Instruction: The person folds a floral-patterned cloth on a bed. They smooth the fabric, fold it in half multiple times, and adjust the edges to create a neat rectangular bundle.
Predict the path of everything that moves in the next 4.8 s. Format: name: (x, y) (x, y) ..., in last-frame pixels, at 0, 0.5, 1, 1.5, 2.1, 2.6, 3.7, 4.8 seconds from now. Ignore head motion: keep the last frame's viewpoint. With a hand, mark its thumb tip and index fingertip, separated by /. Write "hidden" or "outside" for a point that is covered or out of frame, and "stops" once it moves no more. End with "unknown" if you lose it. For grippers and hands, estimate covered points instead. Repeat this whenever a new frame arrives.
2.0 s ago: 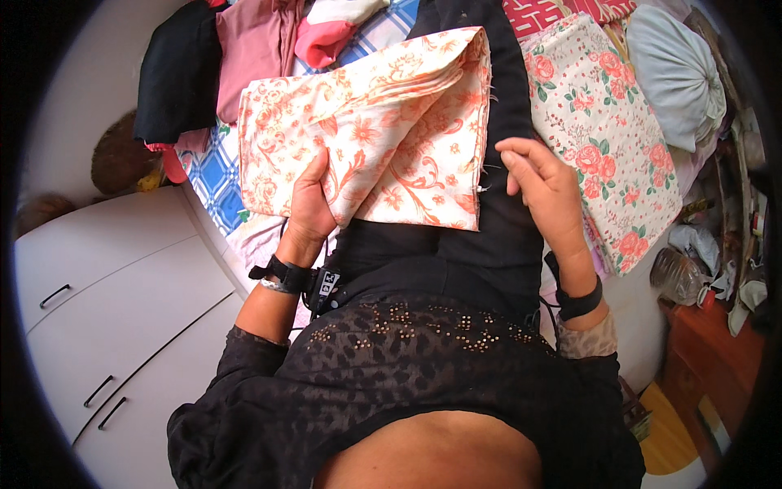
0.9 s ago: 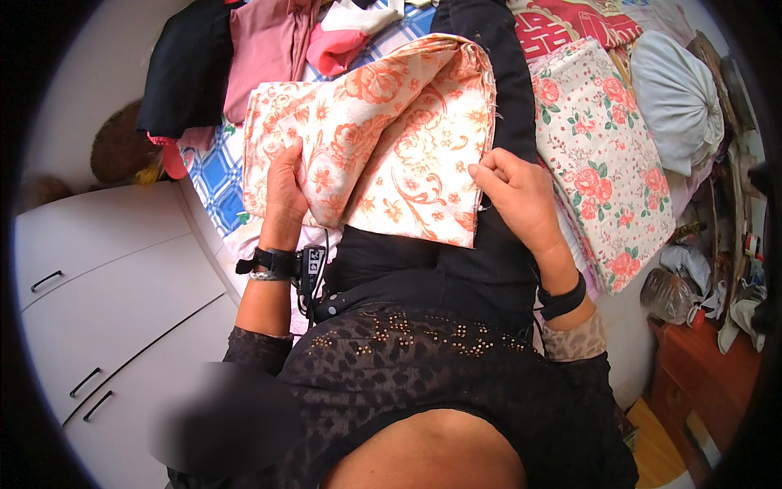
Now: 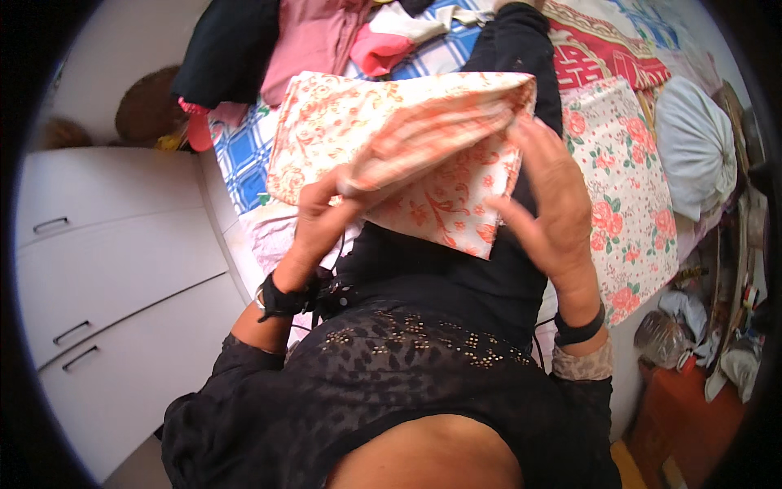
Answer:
orange floral cloth: (401, 149) (387, 146) (386, 103) (421, 94) (418, 103) (405, 86) (415, 114) (411, 97)
left hand: (360, 197)/(369, 173) (302, 199)/(311, 206) (239, 93)/(248, 90) (415, 51)/(412, 38) (327, 197)/(331, 213) (318, 193)/(337, 210) (315, 178)/(320, 175) (302, 214)/(313, 229)
right hand: (494, 195)/(512, 132) (445, 176)/(429, 149) (504, 7)/outside outside (508, 208)/(501, 157) (479, 235)/(473, 219) (523, 88)/(524, 74) outside

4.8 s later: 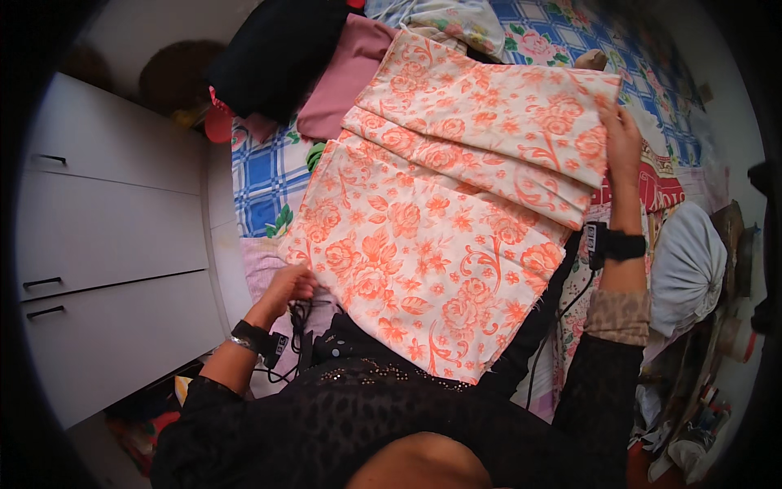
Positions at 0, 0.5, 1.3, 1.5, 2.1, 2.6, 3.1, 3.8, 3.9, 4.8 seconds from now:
orange floral cloth: (446, 189) (512, 215) (531, 301) (522, 314) (576, 288) (549, 291) (548, 306) (553, 292) (554, 288) (577, 306)
left hand: (304, 261)/(311, 278) (372, 255)/(381, 267) (302, 284)/(327, 255) (308, 256)/(335, 244) (415, 173)/(468, 135) (403, 268)/(414, 254) (389, 286)/(400, 258) (501, 303)/(534, 267) (505, 311)/(539, 276) (505, 323)/(535, 294)
right hand: (602, 108)/(602, 103) (648, 276)/(647, 268) (674, 334)/(676, 312) (654, 355)/(660, 332) (680, 427)/(685, 405) (559, 404)/(558, 402) (533, 374)/(557, 365) (635, 419)/(645, 409) (632, 422)/(642, 413) (524, 357)/(547, 338)

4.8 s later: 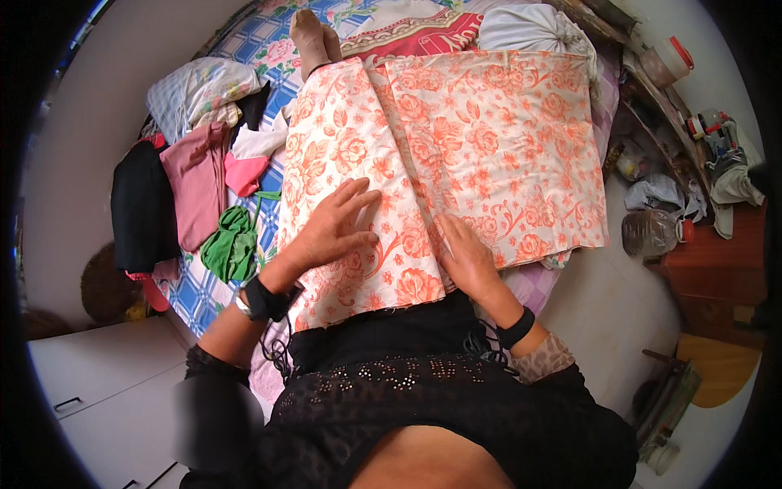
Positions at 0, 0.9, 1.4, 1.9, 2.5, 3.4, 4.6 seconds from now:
orange floral cloth: (430, 169) (445, 175) (442, 181) (441, 192) (433, 206) stops
left hand: (374, 235)/(376, 194) (382, 212)/(388, 188) (272, 241)/(290, 236) (283, 276)/(291, 267) (280, 284)/(285, 274) stops
right hand: (444, 246)/(444, 214) (619, 180)/(617, 167) (602, 201)/(599, 189) (593, 230)/(590, 224) (588, 241)/(591, 234) (496, 254)/(486, 270) (500, 263)/(489, 273)

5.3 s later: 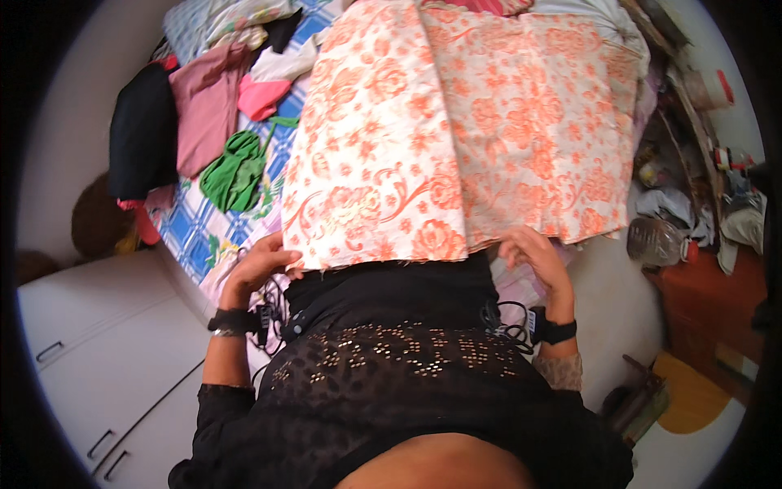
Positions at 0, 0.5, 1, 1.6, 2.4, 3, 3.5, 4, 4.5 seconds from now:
left hand: (297, 250)/(301, 240) (281, 160)/(302, 162) (297, 159)/(308, 159) (295, 161)/(308, 160) (296, 160)/(305, 161) (298, 161)/(304, 163) (298, 164)/(304, 164) (297, 164)/(305, 162) (299, 162)/(310, 158)
right hand: (514, 233)/(503, 240) (601, 185)/(606, 175) (619, 186)/(628, 189) (619, 191)/(614, 196) (622, 157)/(625, 158) (612, 118)/(622, 120) (617, 107)/(622, 108) (622, 88)/(628, 94) (619, 161)/(624, 163)

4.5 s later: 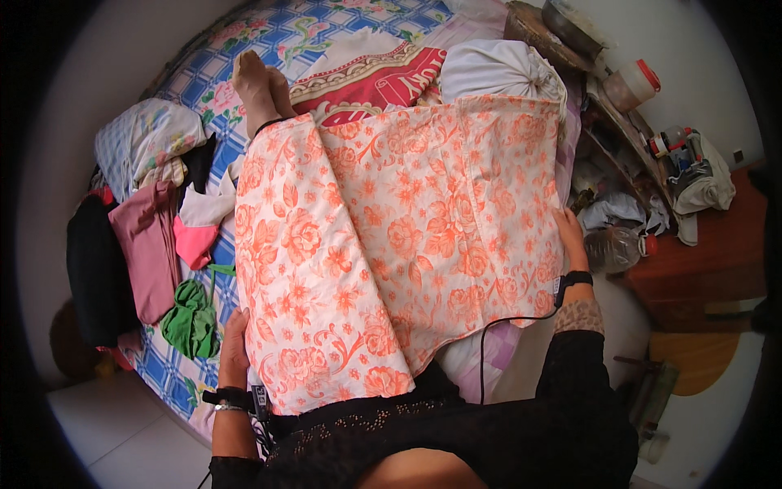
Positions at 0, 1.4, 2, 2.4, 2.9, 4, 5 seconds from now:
orange floral cloth: (391, 244) (400, 245) (353, 263) (352, 275) (345, 268) (334, 278) (187, 286)
left hand: (246, 310)/(255, 301) (251, 304)/(259, 297) (249, 305)/(255, 303) (225, 290)/(217, 276) (250, 245)/(238, 231) (213, 284)/(208, 255) (203, 346)/(191, 344)
right hand: (553, 209)/(558, 206) (608, 211)/(613, 210) (406, 326)/(389, 306) (411, 333)/(401, 302) (454, 321)/(452, 284) (467, 174)/(450, 156) (249, 292)/(252, 283)

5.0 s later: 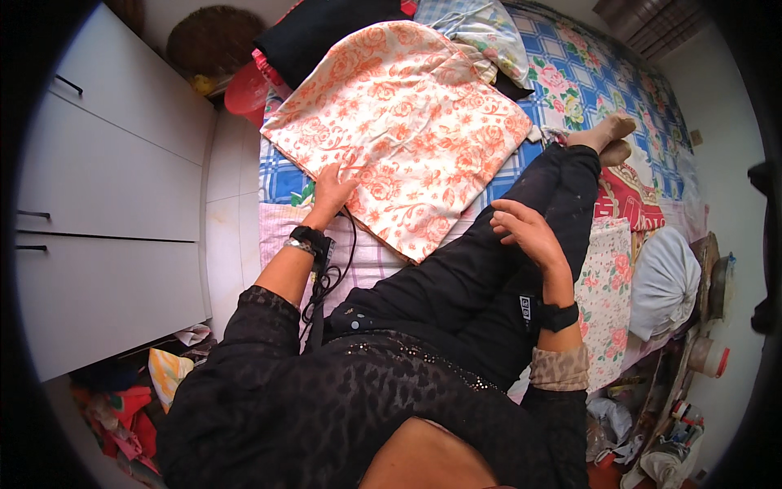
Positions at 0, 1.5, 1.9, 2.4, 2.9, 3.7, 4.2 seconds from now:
orange floral cloth: (401, 134) (462, 186) (460, 184) (457, 182) (456, 181) (478, 206) (502, 215)
left hand: (354, 178)/(342, 164) (500, 343)/(525, 336) (421, 297)/(436, 270) (371, 195)/(359, 180) (390, 176)/(387, 169) (544, 304)/(558, 282) (526, 301)/(520, 279)
right hand: (498, 213)/(491, 207) (599, 264)/(587, 246) (601, 229)/(599, 215) (589, 251)/(596, 236) (603, 266)/(615, 255) (597, 298)/(591, 286) (598, 294)/(599, 282)

